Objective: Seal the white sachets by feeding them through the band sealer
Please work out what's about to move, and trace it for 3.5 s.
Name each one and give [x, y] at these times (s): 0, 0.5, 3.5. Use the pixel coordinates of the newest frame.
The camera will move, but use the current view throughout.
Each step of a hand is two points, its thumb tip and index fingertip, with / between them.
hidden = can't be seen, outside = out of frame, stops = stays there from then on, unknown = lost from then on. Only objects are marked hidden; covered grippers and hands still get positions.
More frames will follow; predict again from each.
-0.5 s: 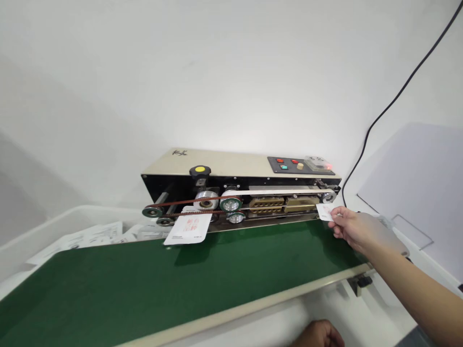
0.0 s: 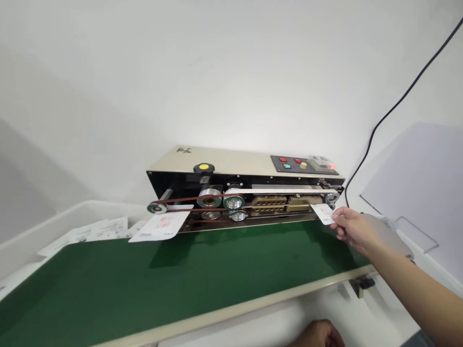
white sachet: [324, 213] [309, 215] [178, 224]
right hand: [331, 217]/[336, 217] [316, 219]/[321, 219] [394, 249]/[398, 244]

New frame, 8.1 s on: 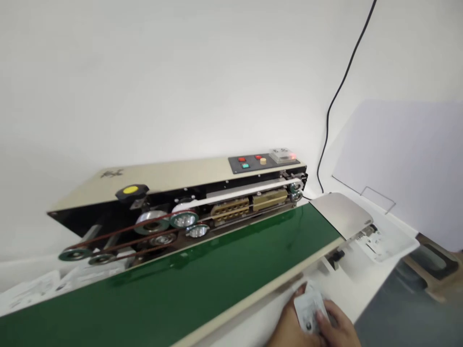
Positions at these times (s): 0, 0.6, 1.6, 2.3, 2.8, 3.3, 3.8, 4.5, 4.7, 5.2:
stack of white sachets: [311, 310] [322, 320] [322, 327] [326, 342] [323, 343] [324, 332] [324, 322] [325, 317] [325, 319] [325, 322]
white sachet: hidden hidden hidden [324, 302] [340, 298] [345, 196] [317, 195] [308, 194] [307, 195] [295, 198]
left hand: [330, 333]/[318, 285] [329, 339]/[309, 278] outside/[319, 287] [329, 345]/[324, 300] [327, 342]/[324, 304] [324, 345]/[324, 308] outside/[325, 307] outside/[323, 305] outside/[323, 305] outside/[324, 306]
right hand: [316, 306]/[310, 304] [327, 296]/[329, 303] [323, 293]/[329, 296] [329, 289]/[335, 294] [348, 294]/[356, 300] [363, 210]/[362, 214] [332, 200]/[330, 205] [322, 198]/[320, 204] [320, 199]/[317, 205] [306, 203]/[304, 207]

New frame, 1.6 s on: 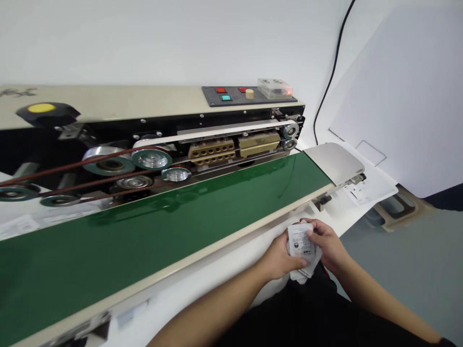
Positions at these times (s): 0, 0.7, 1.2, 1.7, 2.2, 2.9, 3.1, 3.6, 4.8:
stack of white sachets: [304, 253] [305, 261] [303, 262] [304, 256] [306, 249] [306, 246] [306, 247] [306, 249] [305, 252]
white sachet: hidden [306, 237] [321, 234] [346, 144] [313, 146] [304, 145] [302, 146] [289, 149] [241, 165]
left hand: [309, 266]/[304, 226] [307, 263]/[307, 235] [306, 261]/[307, 237] stops
right hand: [308, 230]/[312, 232] [313, 227]/[317, 231] [331, 230]/[336, 235] [363, 157]/[361, 162] [330, 149]/[326, 155] [319, 147]/[315, 154] [316, 148]/[312, 155] [301, 152]/[298, 157] [311, 238]/[314, 239]

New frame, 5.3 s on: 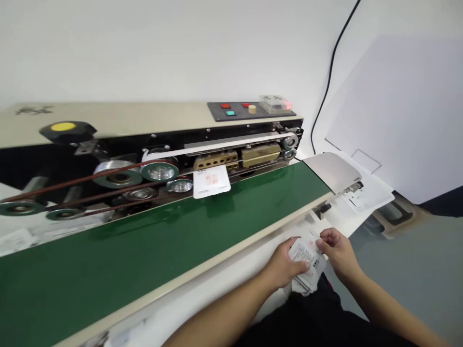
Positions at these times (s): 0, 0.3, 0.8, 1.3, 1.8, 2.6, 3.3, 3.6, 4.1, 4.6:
stack of white sachets: [307, 264] [306, 265] [306, 265] [306, 266] [305, 267] [304, 256] [302, 252] [308, 257] [310, 270] [309, 274]
white sachet: [313, 242] [316, 236] [319, 237] [347, 234] [315, 154] [297, 153] [271, 160] stops
left hand: [311, 267]/[308, 245] [311, 265]/[307, 246] [311, 265]/[307, 247] [310, 267]/[305, 247] [309, 271]/[304, 251] [306, 270]/[303, 247] [305, 268]/[302, 244] [313, 269]/[308, 251] [314, 281]/[311, 255] [316, 285]/[309, 263]
right hand: [315, 239]/[321, 238] [322, 232]/[328, 232] [324, 231]/[321, 235] [356, 231]/[362, 241] [330, 161]/[327, 166] [313, 161]/[307, 163] [307, 222]/[301, 210] [313, 260]/[309, 250] [311, 260]/[317, 261] [304, 258]/[309, 254]

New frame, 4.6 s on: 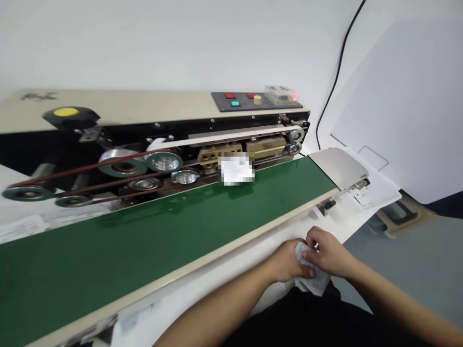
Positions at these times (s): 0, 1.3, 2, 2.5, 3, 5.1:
stack of white sachets: [312, 268] [315, 270] [307, 256] [307, 255] [306, 253] [303, 263]
white sachet: hidden [309, 253] [327, 154] [313, 150] [305, 151] [229, 176]
left hand: [319, 279]/[312, 257] [310, 278]/[309, 250] [307, 275]/[307, 248] unknown
right hand: [307, 252]/[312, 249] [323, 254]/[318, 252] [342, 161]/[341, 171] [329, 154]/[327, 162] [319, 156]/[315, 162] [307, 263]/[292, 252]

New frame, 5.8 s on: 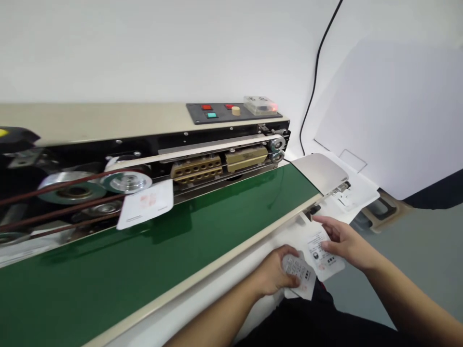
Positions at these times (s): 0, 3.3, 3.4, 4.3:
white sachet: [324, 254] [246, 175] stops
left hand: [300, 287]/[298, 257] [299, 291]/[297, 254] [301, 291]/[298, 254] [301, 299]/[301, 259]

